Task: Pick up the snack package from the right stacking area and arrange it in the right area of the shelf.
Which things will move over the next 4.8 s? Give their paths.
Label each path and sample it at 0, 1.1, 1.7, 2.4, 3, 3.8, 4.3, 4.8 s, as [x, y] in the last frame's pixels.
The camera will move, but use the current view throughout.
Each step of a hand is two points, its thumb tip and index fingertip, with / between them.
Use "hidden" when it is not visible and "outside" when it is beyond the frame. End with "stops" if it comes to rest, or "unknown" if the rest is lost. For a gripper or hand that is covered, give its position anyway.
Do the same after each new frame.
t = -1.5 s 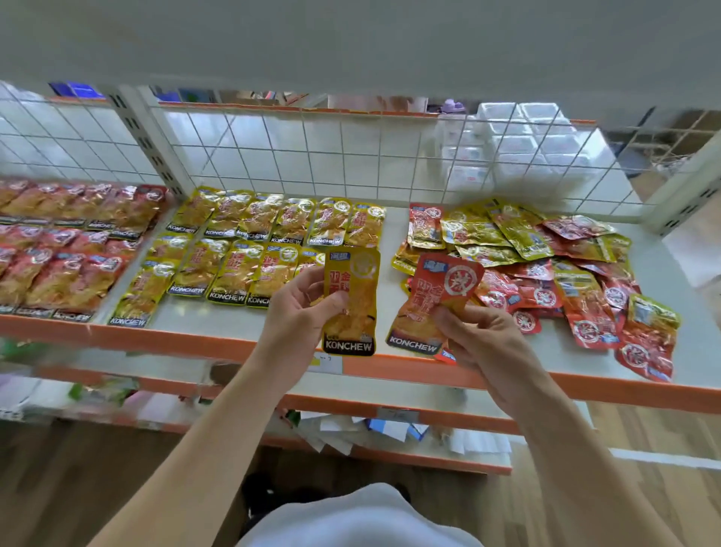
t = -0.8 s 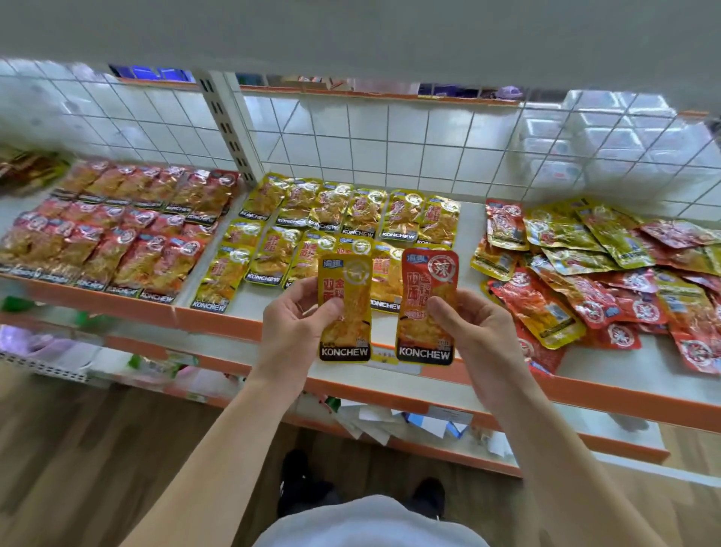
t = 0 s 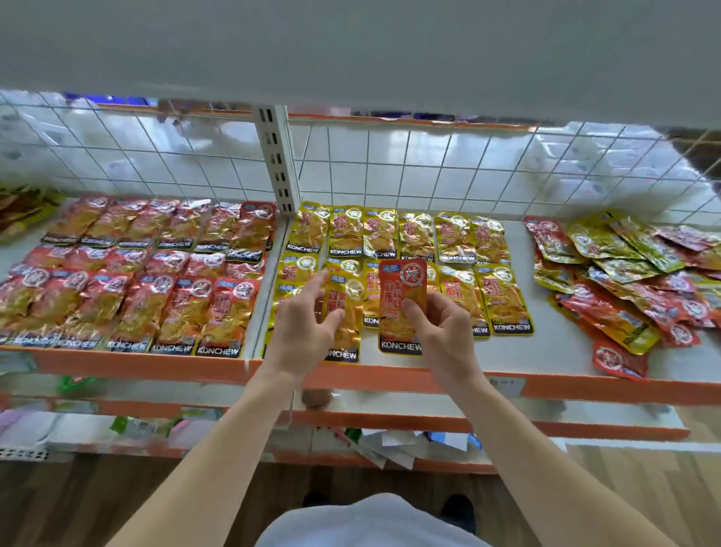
yellow KONCHEW snack packet: [342, 318] [339, 323] [319, 323] stops
red KONCHEW snack packet: [402, 306] [403, 315] [400, 314] [261, 293] [218, 262] [221, 247] [225, 227] [228, 224]
left hand: [343, 310]/[323, 264] [343, 340]/[343, 302] [319, 326]/[319, 292] [169, 318]/[170, 278] [137, 283]/[152, 247] [200, 256]/[211, 232] [214, 244]/[218, 218] [221, 237]/[221, 211]
right hand: [404, 302]/[400, 301] [398, 311]/[406, 291] [412, 305]/[407, 297] [256, 289]/[258, 276] [199, 256]/[223, 245] [226, 248]/[235, 224] [235, 248]/[242, 220] [239, 247]/[243, 215]

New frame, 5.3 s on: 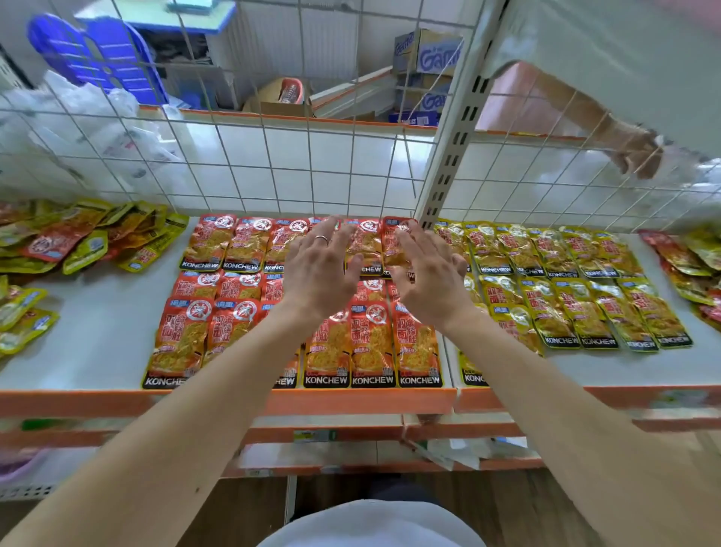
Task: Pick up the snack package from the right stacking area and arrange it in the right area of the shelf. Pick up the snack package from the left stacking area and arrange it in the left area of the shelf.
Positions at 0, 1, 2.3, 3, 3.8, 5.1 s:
left hand: [360, 252]/[349, 219] [162, 446]/[147, 378] outside outside outside outside
right hand: [395, 266]/[398, 227] [169, 479]/[175, 380] outside outside outside outside/[8, 314]

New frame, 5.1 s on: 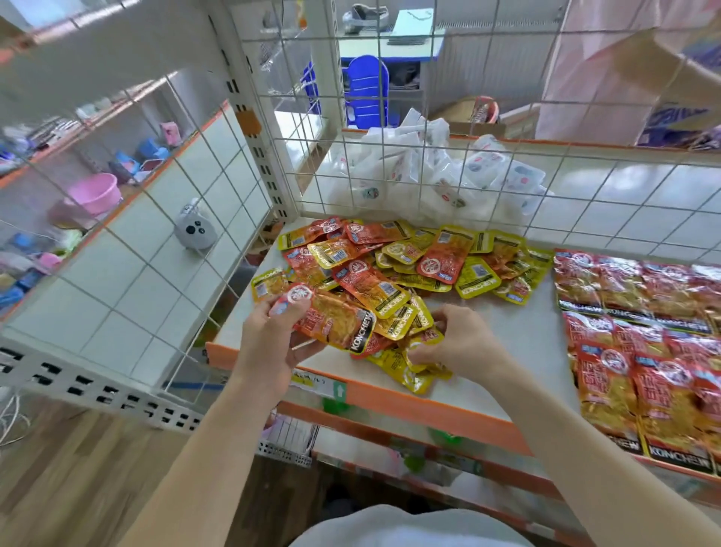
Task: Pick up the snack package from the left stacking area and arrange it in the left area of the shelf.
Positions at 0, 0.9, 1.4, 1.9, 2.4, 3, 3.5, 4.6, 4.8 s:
red KONCHEW snack packet: [324, 318] [376, 320] [371, 358] [353, 485] outside outside outside outside outside
yellow KONCHEW snack packet: [426, 347] [476, 319] [461, 360] [459, 516] outside outside hidden outside outside
left hand: [305, 299]/[300, 290] [371, 313]/[368, 297] [373, 345]/[367, 327] [363, 447]/[362, 428] [468, 541]/[469, 511] outside outside outside outside
right hand: [406, 357]/[425, 329] [470, 347]/[483, 270] [458, 361]/[477, 324] [483, 495]/[490, 495] outside outside outside outside outside

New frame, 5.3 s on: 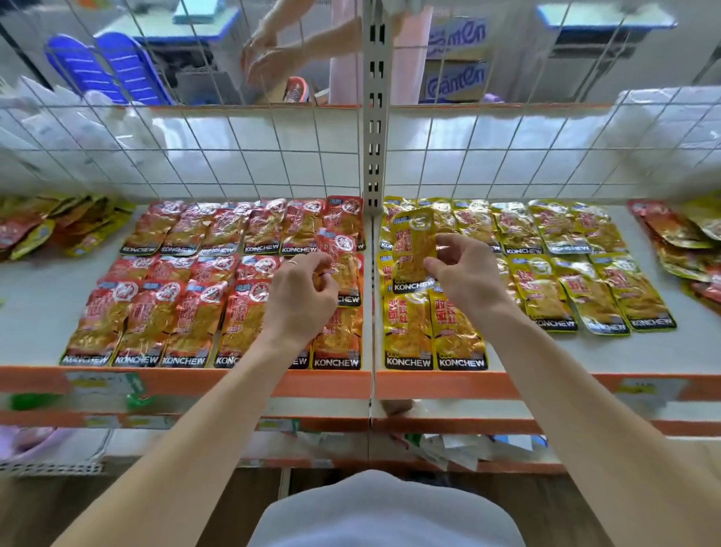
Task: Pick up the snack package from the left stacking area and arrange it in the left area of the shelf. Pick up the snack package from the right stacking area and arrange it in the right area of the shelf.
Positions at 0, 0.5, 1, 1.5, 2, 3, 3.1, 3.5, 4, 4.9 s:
yellow KONCHEW snack packet: [412, 250] [400, 236] [397, 228] [398, 223] stops
left hand: [328, 275]/[330, 257] [353, 288]/[342, 266] [353, 284]/[343, 265] [356, 287]/[343, 263] [357, 286]/[343, 260] [469, 288]/[459, 248] [504, 298]/[488, 254] outside/[690, 277] outside outside
right hand: [427, 256]/[435, 231] [413, 241]/[407, 226] [396, 243]/[397, 214] [391, 245]/[391, 212] [394, 245]/[392, 210] [522, 302]/[540, 262] [555, 310]/[573, 271] outside outside outside

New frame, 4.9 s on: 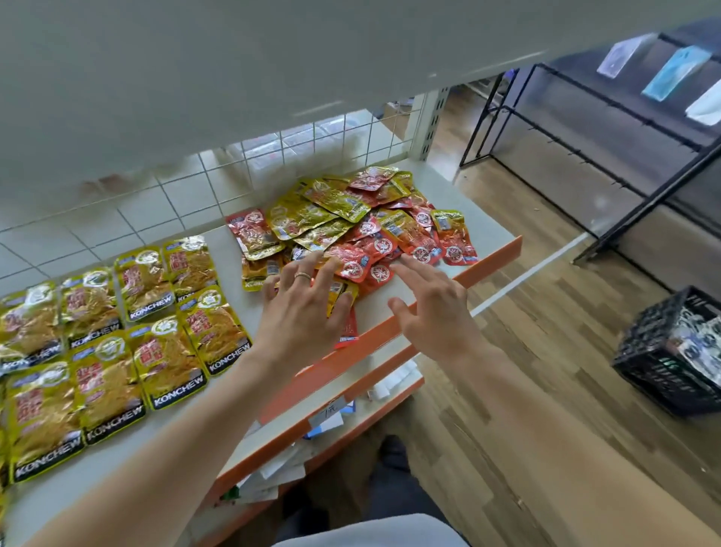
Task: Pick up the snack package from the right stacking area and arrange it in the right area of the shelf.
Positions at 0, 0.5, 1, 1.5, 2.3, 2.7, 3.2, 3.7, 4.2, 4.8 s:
red KONCHEW snack packet: [409, 236] [402, 228] [416, 226] [350, 226] [289, 260] [267, 297] [189, 372] [109, 458] outside outside
yellow KONCHEW snack packet: hidden hidden hidden hidden [346, 201] [329, 263] [259, 335] [204, 389] [83, 450] [44, 467]
left hand: [349, 291]/[334, 260] [355, 229]/[335, 200] [395, 238]/[400, 196] [346, 229]/[349, 220] [282, 260]/[284, 250] [254, 295]/[258, 283] [177, 368]/[177, 353] [89, 456]/[94, 443] outside outside
right hand: [388, 298]/[390, 260] [403, 245]/[415, 216] [420, 207]/[412, 209] [373, 209]/[367, 213] [359, 197]/[343, 192] [339, 260]/[326, 255] [268, 325]/[263, 322] [222, 377]/[215, 371] [103, 433]/[96, 424] [44, 459]/[63, 399]

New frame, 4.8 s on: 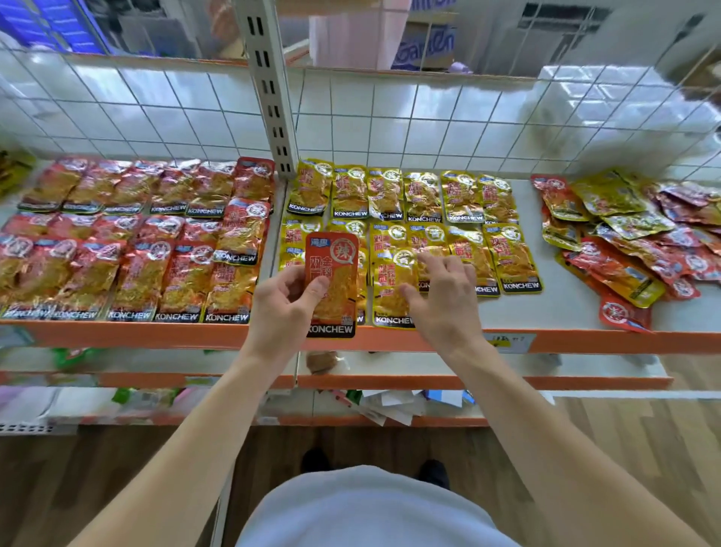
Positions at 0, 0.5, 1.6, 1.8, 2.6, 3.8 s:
red KONCHEW snack packet: [331, 284] [331, 284] [169, 310] [119, 299] outside outside
yellow KONCHEW snack packet: [394, 288] [389, 289] [377, 287] [377, 287] hidden hidden
left hand: [325, 277]/[329, 269] [325, 276]/[327, 268] [150, 299]/[153, 297] [93, 289]/[98, 286] outside outside
right hand: [399, 283]/[418, 251] [381, 308]/[382, 264] [185, 328]/[196, 271] [124, 316]/[137, 256] outside outside

